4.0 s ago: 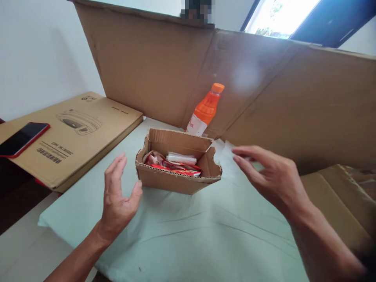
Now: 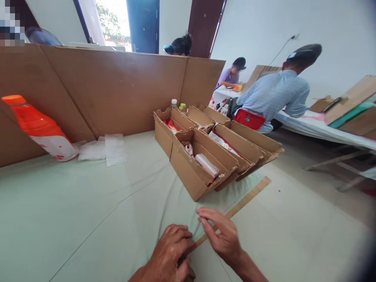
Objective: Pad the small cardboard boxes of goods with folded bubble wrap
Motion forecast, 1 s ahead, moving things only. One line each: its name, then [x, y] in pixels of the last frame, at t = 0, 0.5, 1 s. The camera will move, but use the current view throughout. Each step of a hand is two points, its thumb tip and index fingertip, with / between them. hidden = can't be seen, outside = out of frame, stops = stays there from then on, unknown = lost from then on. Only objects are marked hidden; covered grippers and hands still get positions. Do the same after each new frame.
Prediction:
left hand: [185, 261]/[197, 245] [186, 255]/[197, 241] [180, 226]/[183, 214]

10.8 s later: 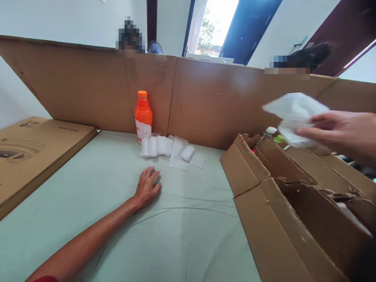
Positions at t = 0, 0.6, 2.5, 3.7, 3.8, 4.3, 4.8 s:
left hand: [157, 181]/[159, 171] [158, 171]/[160, 164] [156, 172]/[159, 168] stops

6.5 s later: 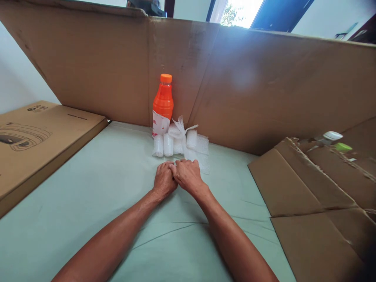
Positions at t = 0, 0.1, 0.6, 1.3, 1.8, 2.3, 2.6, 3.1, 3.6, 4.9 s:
small cardboard box of red packets: [326, 249] [326, 249] [326, 249] [326, 249] [326, 249] [326, 249] [326, 249] [252, 242] [200, 235] [119, 172]
left hand: [176, 174]/[179, 169] [175, 176]/[179, 170] [175, 176]/[179, 171] [175, 176]/[179, 171] [174, 175]/[178, 171] [176, 204]/[182, 199] outside outside/[147, 258] [135, 281]/[137, 240] [103, 195]/[95, 185]
right hand: [171, 164]/[175, 167] [178, 162]/[181, 163] [187, 157]/[186, 154] [187, 156]/[186, 153] [186, 161]/[183, 158] [210, 251]/[204, 238] outside outside outside [180, 156]/[176, 151]

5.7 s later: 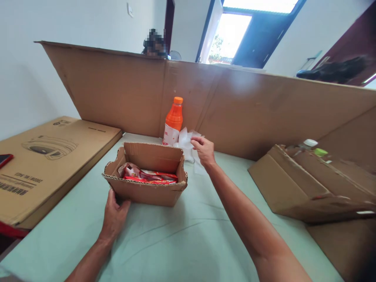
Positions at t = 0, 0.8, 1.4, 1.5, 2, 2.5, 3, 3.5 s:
bubble wrap sheet: [186, 141] [194, 143] [200, 211] [200, 211] [197, 243] [196, 243] [193, 257] outside
left hand: [130, 197]/[124, 187] [129, 198]/[122, 187] [122, 216]/[105, 195] [133, 239]/[121, 216] [191, 273]/[188, 237] outside/[194, 251] [179, 263]/[182, 241] outside/[188, 261]
right hand: [192, 141]/[191, 139] [199, 150]/[197, 150] [232, 263]/[216, 241] [226, 251]/[212, 236] [224, 279]/[213, 263] outside/[204, 268] [206, 269]/[206, 245] outside/[211, 256]

